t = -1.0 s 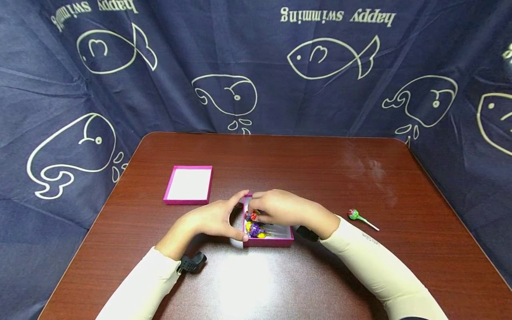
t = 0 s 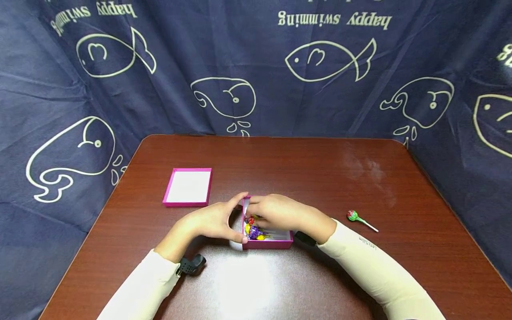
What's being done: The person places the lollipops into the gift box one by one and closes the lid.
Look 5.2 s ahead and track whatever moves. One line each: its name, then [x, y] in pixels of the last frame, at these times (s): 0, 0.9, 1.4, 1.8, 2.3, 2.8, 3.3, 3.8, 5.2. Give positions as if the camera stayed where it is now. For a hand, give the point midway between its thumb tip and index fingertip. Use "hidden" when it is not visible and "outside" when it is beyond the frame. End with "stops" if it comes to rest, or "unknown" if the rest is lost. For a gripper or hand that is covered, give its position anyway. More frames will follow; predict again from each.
right hand: [258, 222] [299, 200] [267, 211] [265, 216] [264, 221] [266, 223] [266, 224] [281, 203] [353, 215]

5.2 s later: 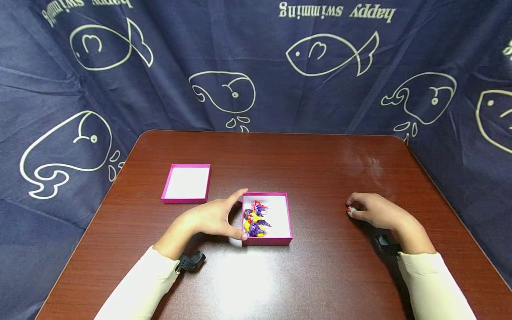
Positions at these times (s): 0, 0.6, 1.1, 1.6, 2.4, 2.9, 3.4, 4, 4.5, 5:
green and red wrapped lollipop: [352, 212] [331, 196] [300, 188] [273, 193] [260, 219] [262, 221] stops
left hand: [251, 212] [251, 213] [251, 212] [251, 212] [251, 212] [251, 213] [251, 212] [251, 212] [227, 186] [175, 164]
right hand: [353, 212] [333, 199] [304, 191] [278, 197] [265, 221] [268, 224] [268, 226] [266, 217] [252, 178] [215, 149]

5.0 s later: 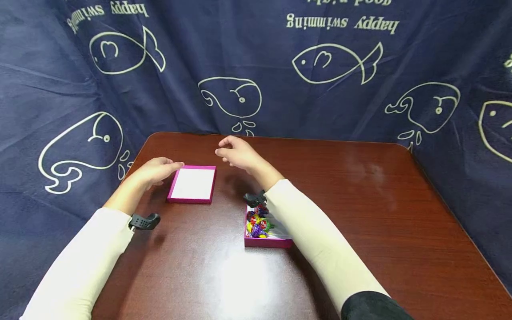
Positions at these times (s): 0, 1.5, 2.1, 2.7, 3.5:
pink gift box lid with white interior: [193, 184] [229, 145] [261, 147] [271, 182] [273, 215]
left hand: [182, 165] [211, 132] [242, 146] [252, 189] [255, 230]
right hand: [221, 151] [249, 133] [285, 147] [291, 196] [295, 235]

